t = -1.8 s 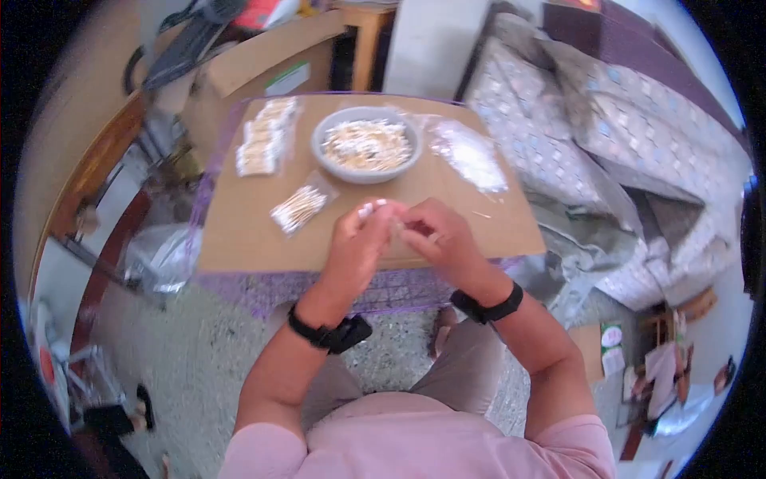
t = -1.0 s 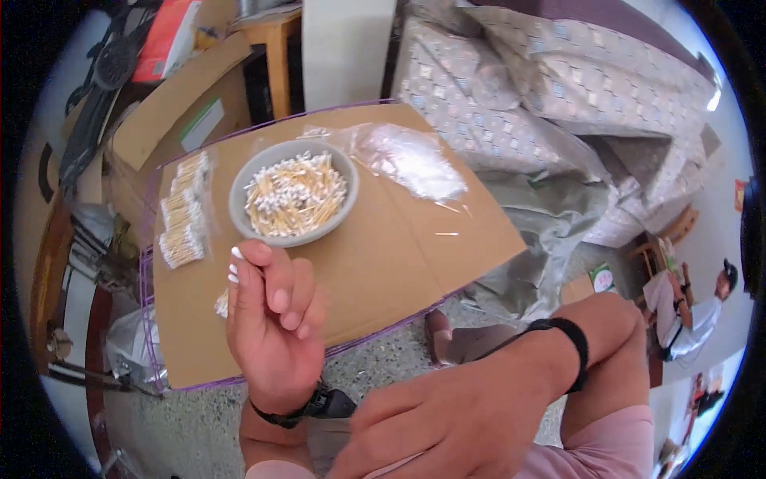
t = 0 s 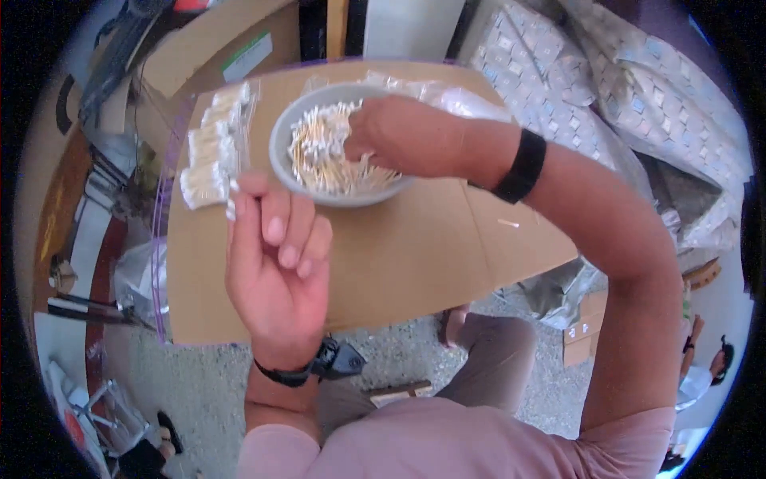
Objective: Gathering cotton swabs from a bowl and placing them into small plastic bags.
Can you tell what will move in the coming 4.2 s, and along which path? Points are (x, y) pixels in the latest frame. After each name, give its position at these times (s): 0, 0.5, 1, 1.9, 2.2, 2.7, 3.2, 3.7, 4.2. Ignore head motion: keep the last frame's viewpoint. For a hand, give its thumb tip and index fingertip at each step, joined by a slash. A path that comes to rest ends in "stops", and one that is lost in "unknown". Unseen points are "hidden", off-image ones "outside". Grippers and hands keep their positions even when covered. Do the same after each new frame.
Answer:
small bunch of cotton swabs: (232, 204) (225, 249) (222, 288) (373, 399) (406, 445) (386, 448) (392, 431) (402, 428) (401, 413)
single cotton swab: hidden hidden hidden (463, 345) (479, 422) (442, 437) (441, 424) (444, 417) (461, 405)
left hand: (235, 190)/(260, 183) (152, 180)/(151, 150) (224, 275)/(250, 276) (396, 398)/(405, 383) (440, 442)/(439, 429) (419, 440)/(419, 435) (423, 427)/(424, 420) (435, 424)/(437, 413) (430, 410)/(432, 400)
right hand: (381, 156)/(371, 149) (380, 153)/(380, 146) (375, 139)/(375, 130) (485, 337)/(478, 332) (491, 422)/(491, 415) (455, 441)/(450, 435) (453, 429)/(452, 424) (458, 419)/(452, 415) (469, 414)/(473, 409)

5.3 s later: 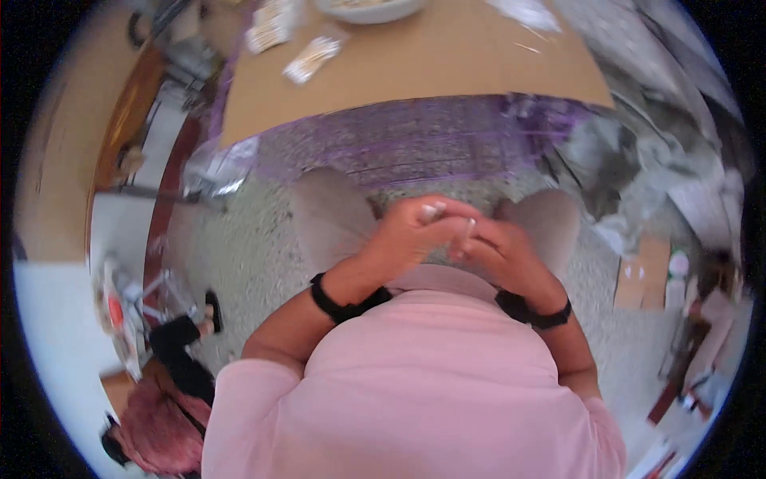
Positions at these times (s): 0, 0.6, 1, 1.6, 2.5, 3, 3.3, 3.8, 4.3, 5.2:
small bunch of cotton swabs: (431, 213) (437, 215) (397, 215) (406, 216) (412, 216) (326, 194) (307, 159) (308, 173) (290, 175) (314, 167)
single cotton swab: (467, 232) (449, 231) (437, 230) (441, 227) (444, 247) hidden hidden hidden hidden hidden
left hand: (464, 222)/(474, 219) (462, 223)/(465, 227) (427, 217)/(436, 219) (437, 217)/(442, 221) (432, 226)/(435, 232) (330, 189)/(350, 200) (315, 163)/(333, 168) (319, 166)/(331, 172) (308, 175)/(310, 173) (324, 166)/(335, 170)
right hand: (461, 248)/(457, 249) (472, 250)/(467, 247) (451, 244)/(449, 243) (449, 244)/(444, 235) (453, 270)/(453, 257) (492, 277)/(494, 272) (482, 266)/(483, 261) (460, 74)/(456, 55) (384, 19)/(387, 18) (400, 27)/(405, 23)

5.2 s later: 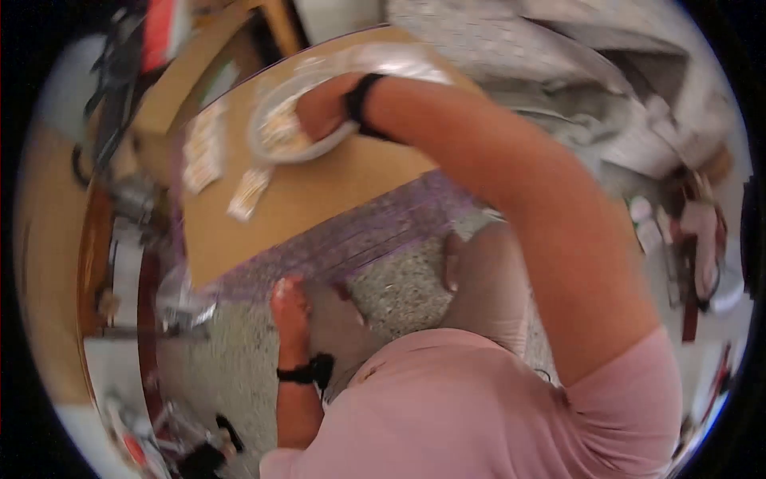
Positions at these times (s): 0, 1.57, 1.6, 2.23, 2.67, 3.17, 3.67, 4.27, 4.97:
small bunch of cotton swabs: (281, 287) (292, 281) (301, 279) (358, 300) (364, 298) (357, 291) (386, 295) (358, 286) (367, 286)
single cotton swab: hidden (378, 255) (382, 262) (406, 296) (407, 292) (403, 276) (418, 272) (418, 270) (408, 287)
left hand: (290, 284)/(300, 284) (303, 271)/(319, 267) (313, 270)/(330, 265) (393, 292)/(400, 284) (398, 288)/(405, 282) (384, 278)/(393, 275) (415, 291)/(418, 291) (389, 278)/(396, 281) (399, 278)/(405, 275)
right hand: (315, 136)/(318, 128) (386, 266)/(385, 262) (392, 275)/(390, 271) (418, 305)/(414, 305) (415, 301)/(418, 298) (423, 279)/(421, 275) (419, 272)/(420, 266) (419, 271)/(415, 277) (410, 296)/(417, 296)

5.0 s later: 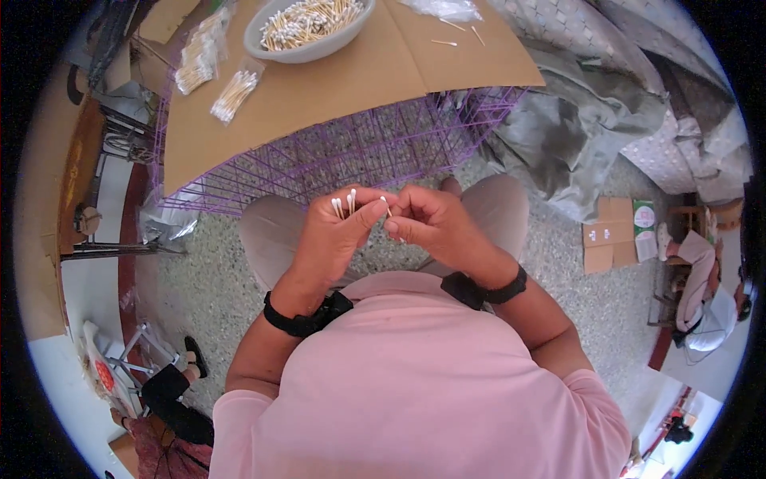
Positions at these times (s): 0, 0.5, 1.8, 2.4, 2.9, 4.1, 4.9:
small clear bag of cotton swabs: (236, 93) (236, 93) (236, 93) (236, 93) (236, 93) (236, 93) (269, 106)
small bunch of cotton swabs: (343, 205) (344, 204) (348, 220) (359, 238) (359, 218) (365, 199) (385, 53)
left hand: (382, 202)/(389, 201) (382, 200)/(392, 198) (363, 218)/(377, 231) (389, 245)/(399, 244) (352, 226)/(376, 221) (354, 212)/(365, 223) (244, 120)/(248, 99)
right hand: (390, 225)/(398, 227) (394, 228)/(398, 225) (373, 236)/(348, 199) (366, 245)/(346, 227) (372, 196)/(372, 194) (367, 199)/(362, 198) (397, 46)/(392, 46)

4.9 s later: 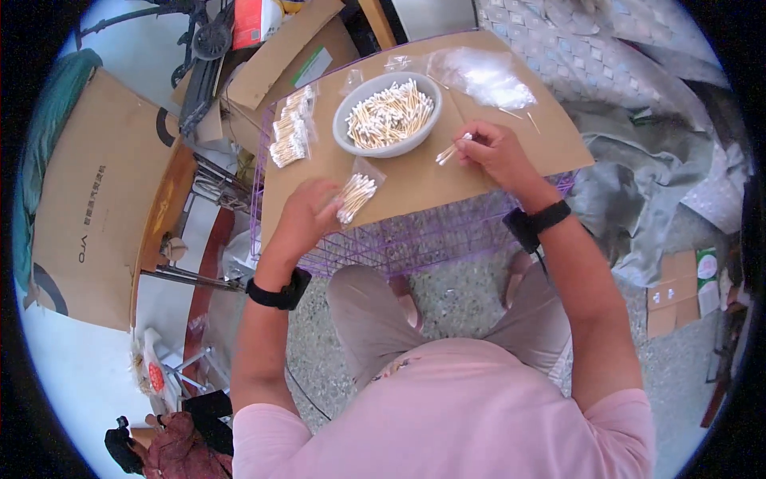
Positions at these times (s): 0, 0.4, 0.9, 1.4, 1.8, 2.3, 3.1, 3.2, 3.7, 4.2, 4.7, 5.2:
small clear bag of cotton swabs: (357, 194) (356, 195) (357, 198) (356, 197) (350, 199) (367, 176) (375, 189) (379, 185) (389, 187) (396, 184) (397, 185) (395, 191)
small bunch of cotton swabs: (452, 150) (453, 153) (453, 153) (456, 151) (458, 151) (448, 152) (395, 174) (403, 170) (421, 176) (434, 169) (423, 174) (421, 170)
left hand: (335, 203)/(338, 185) (349, 168)/(360, 155) (358, 173)/(362, 167) (356, 171)/(354, 165) (351, 171)/(348, 163) (345, 163)/(341, 162) (362, 175)/(360, 168) (365, 172)/(361, 165) (383, 168)/(379, 164) (393, 162)/(391, 159) (395, 165)/(392, 161) (389, 173)/(387, 169)
right hand: (461, 143)/(458, 142) (460, 147)/(457, 146) (463, 148)/(458, 145) (464, 146)/(461, 143) (466, 146)/(463, 143) (457, 145)/(454, 142) (403, 174)/(399, 166) (412, 171)/(408, 163) (432, 176)/(429, 169) (446, 170)/(442, 162) (428, 178)/(423, 169) (431, 174)/(426, 165)

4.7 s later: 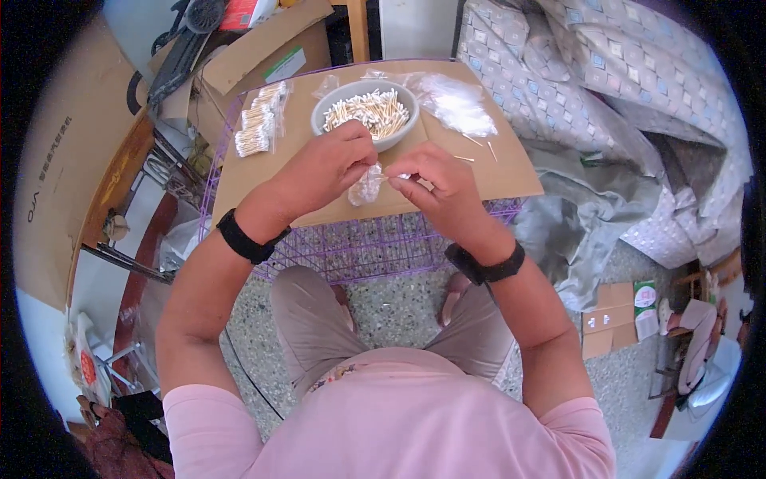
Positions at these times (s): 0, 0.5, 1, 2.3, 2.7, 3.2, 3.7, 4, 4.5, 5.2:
left hand: (366, 167)/(365, 162) (360, 173)/(359, 169) (365, 171)/(367, 165) (340, 165)/(340, 162) (342, 165)/(341, 163) (351, 163)/(350, 152) (369, 193)/(362, 164) (375, 188)/(372, 164) (380, 188)/(381, 171) (365, 187)/(364, 164)
right hand: (400, 183)/(397, 173) (401, 180)/(398, 170) (405, 167)/(403, 159) (379, 178)/(369, 145) (375, 193)/(358, 162) (378, 169)/(369, 159) (384, 168)/(374, 160) (387, 164)/(378, 156) (382, 179)/(369, 163) (401, 180)/(399, 172)

